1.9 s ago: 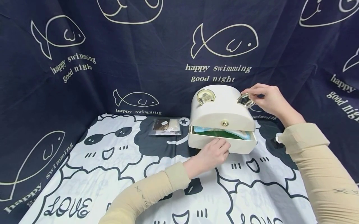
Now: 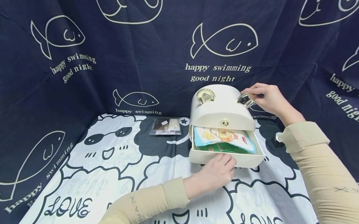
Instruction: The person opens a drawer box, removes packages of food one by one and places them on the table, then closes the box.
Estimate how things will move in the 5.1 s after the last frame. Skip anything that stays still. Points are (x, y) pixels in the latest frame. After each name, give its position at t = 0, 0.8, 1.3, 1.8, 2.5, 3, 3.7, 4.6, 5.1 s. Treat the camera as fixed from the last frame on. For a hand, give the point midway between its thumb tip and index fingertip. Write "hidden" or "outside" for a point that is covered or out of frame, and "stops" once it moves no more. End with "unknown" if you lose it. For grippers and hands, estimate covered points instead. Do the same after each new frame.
left hand: (234, 167) (237, 173) (236, 172) (235, 171) (235, 170) (237, 169) (232, 145) (227, 142) (232, 141)

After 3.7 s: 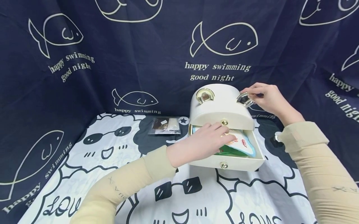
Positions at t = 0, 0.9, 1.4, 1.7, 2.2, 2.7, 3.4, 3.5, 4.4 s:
blue and white food packet: (229, 139) (228, 139) (229, 140) (229, 140) (230, 138) (232, 138) (233, 141) (233, 142) (236, 140)
left hand: (231, 145) (226, 141) (231, 140) (231, 141) (231, 138) (231, 136) (233, 137) (233, 138) (230, 135)

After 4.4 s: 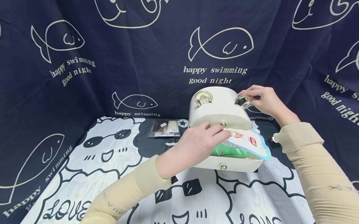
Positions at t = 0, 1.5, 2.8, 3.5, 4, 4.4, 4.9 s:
blue and white food packet: (233, 139) (193, 130) (163, 128) (150, 128) (142, 126) (138, 124) (133, 124)
left hand: (228, 135) (183, 130) (158, 131) (149, 129) (142, 126) (139, 124) (136, 124)

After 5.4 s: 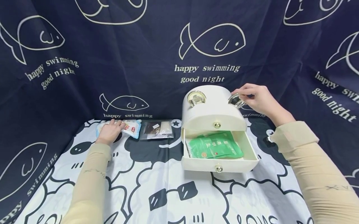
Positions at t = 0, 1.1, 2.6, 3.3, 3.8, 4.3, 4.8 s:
left hand: (123, 127) (122, 129) (125, 139) (133, 137) (137, 135) (147, 132) (162, 130)

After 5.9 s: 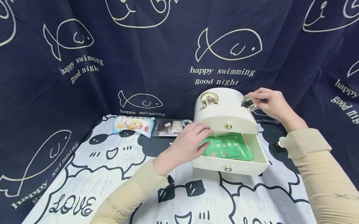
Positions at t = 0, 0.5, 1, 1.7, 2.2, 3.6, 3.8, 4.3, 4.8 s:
green food packet: (225, 147) (225, 147) (225, 147) (225, 147) (234, 147) (229, 146) stops
left hand: (216, 139) (226, 147) (231, 151) (229, 153) (233, 153) (231, 151) (232, 149) (232, 146) (232, 144)

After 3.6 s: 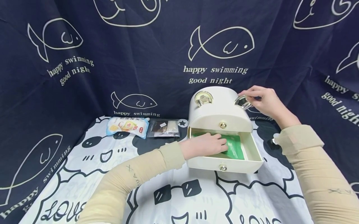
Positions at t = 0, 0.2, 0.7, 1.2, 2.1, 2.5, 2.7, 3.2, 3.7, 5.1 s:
green food packet: (223, 146) (223, 146) (224, 144) (224, 144) (225, 146) (226, 147) (227, 146) (229, 145) (231, 144) (204, 132)
left hand: (226, 149) (227, 148) (226, 145) (226, 143) (226, 140) (226, 138) (227, 138) (228, 137) (227, 133) (194, 125)

